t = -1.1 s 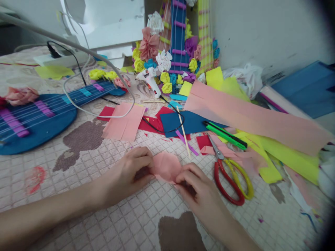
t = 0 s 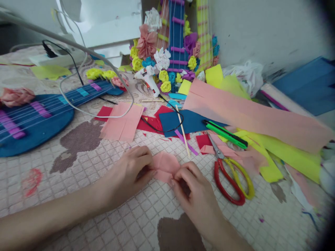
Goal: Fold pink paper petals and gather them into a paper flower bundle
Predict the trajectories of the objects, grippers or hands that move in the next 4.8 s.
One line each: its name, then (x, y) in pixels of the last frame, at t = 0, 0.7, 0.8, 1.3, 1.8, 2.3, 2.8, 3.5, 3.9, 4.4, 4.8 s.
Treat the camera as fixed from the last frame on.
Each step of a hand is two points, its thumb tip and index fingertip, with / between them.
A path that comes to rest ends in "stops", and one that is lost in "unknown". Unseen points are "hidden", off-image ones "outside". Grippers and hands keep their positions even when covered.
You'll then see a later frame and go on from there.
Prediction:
pink crepe paper piece: (165, 167) (165, 167) (165, 167) (165, 167) (164, 168) (168, 171) (165, 171) (167, 148) (165, 149) (168, 163) (174, 167)
left hand: (153, 168)/(150, 174) (152, 168)/(149, 173) (152, 168)/(149, 173) (153, 170)/(157, 173) (147, 168)/(151, 169) (151, 154)/(153, 152) (158, 160)/(157, 156) (170, 156)/(164, 155) (174, 173)/(172, 166) (150, 163)/(150, 156) (159, 165)/(158, 169)
right hand: (177, 180)/(176, 186) (176, 180)/(177, 185) (177, 181)/(177, 184) (174, 179)/(171, 180) (182, 183)/(177, 184) (189, 169)/(187, 165) (184, 171)/(184, 171) (178, 176)/(175, 169) (181, 173)/(174, 172) (191, 172)/(180, 169) (190, 171)/(183, 165)

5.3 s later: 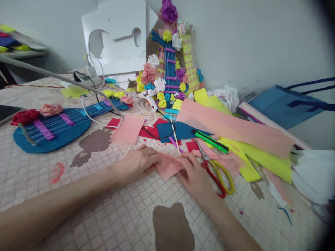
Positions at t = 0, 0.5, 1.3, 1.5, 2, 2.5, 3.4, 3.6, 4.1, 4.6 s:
left hand: (158, 166)/(158, 167) (153, 165)/(155, 168) (155, 162)/(155, 165) (154, 161)/(154, 165) (154, 162)/(152, 165) (154, 162)/(154, 165) (152, 162)/(153, 165) (153, 161)/(158, 163) (155, 163)/(158, 162) (152, 162)/(163, 159)
right hand: (180, 169)/(175, 163) (176, 176)/(172, 177) (173, 174)/(173, 177) (174, 172)/(174, 175) (174, 172)/(174, 177) (173, 171)/(174, 177) (174, 171)/(174, 175) (174, 172)/(171, 172) (171, 171)/(171, 170) (172, 175)/(170, 166)

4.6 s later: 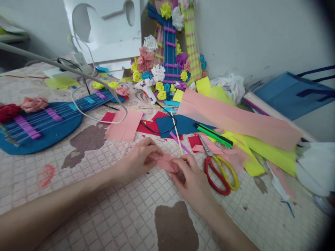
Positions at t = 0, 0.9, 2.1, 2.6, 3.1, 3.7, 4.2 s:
left hand: (152, 160)/(163, 156) (153, 161)/(163, 158) (154, 160)/(153, 161) (161, 163)/(160, 164) (151, 160)/(163, 149) (158, 158)/(164, 157) (160, 159)/(163, 161)
right hand: (174, 172)/(171, 164) (174, 168)/(174, 172) (174, 167)/(175, 171) (172, 166)/(172, 168) (176, 169)/(176, 156) (174, 170)/(168, 166) (173, 168)/(171, 166)

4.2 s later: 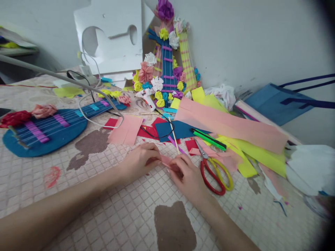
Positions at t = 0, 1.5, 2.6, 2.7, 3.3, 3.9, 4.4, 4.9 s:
left hand: (159, 161)/(162, 163) (154, 155)/(155, 155) (164, 160)/(160, 162) (163, 159)/(159, 162) (163, 159)/(160, 163) (160, 157)/(158, 161) (157, 156)/(156, 160) (160, 162)/(159, 165)
right hand: (172, 169)/(170, 167) (175, 159)/(174, 162) (167, 162)/(168, 166) (170, 161)/(169, 166) (168, 161)/(164, 164) (168, 163)/(164, 168) (171, 166)/(169, 167) (170, 167)/(169, 171)

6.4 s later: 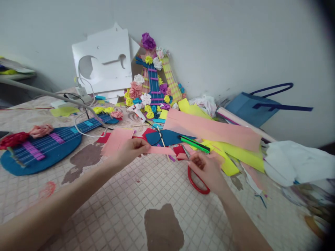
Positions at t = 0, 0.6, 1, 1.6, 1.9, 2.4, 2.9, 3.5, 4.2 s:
pink crepe paper piece: (161, 151) (192, 156) (192, 155) (184, 156) (183, 156) (179, 156) stops
red and yellow scissors: (198, 174) (195, 172) (211, 169) (195, 173) (202, 176) stops
pink crepe paper square: (118, 141) (118, 141) (118, 141) (118, 141) (118, 141) (118, 141) (120, 138) (118, 143) (139, 165)
left hand: (152, 147)/(149, 151) (180, 152)/(181, 156) (179, 152)/(180, 155) (174, 150)/(177, 149) (152, 157)/(155, 155) (122, 154)/(123, 155) (124, 153)/(123, 153) (119, 154)/(122, 150) (140, 181)/(142, 182)
right hand: (189, 162)/(190, 162) (197, 172)/(200, 164) (213, 170)/(220, 169) (198, 174)/(204, 173) (178, 166)/(178, 166) (154, 175)/(152, 179) (155, 176)/(152, 179) (155, 177)/(152, 180) (154, 179)/(146, 176)

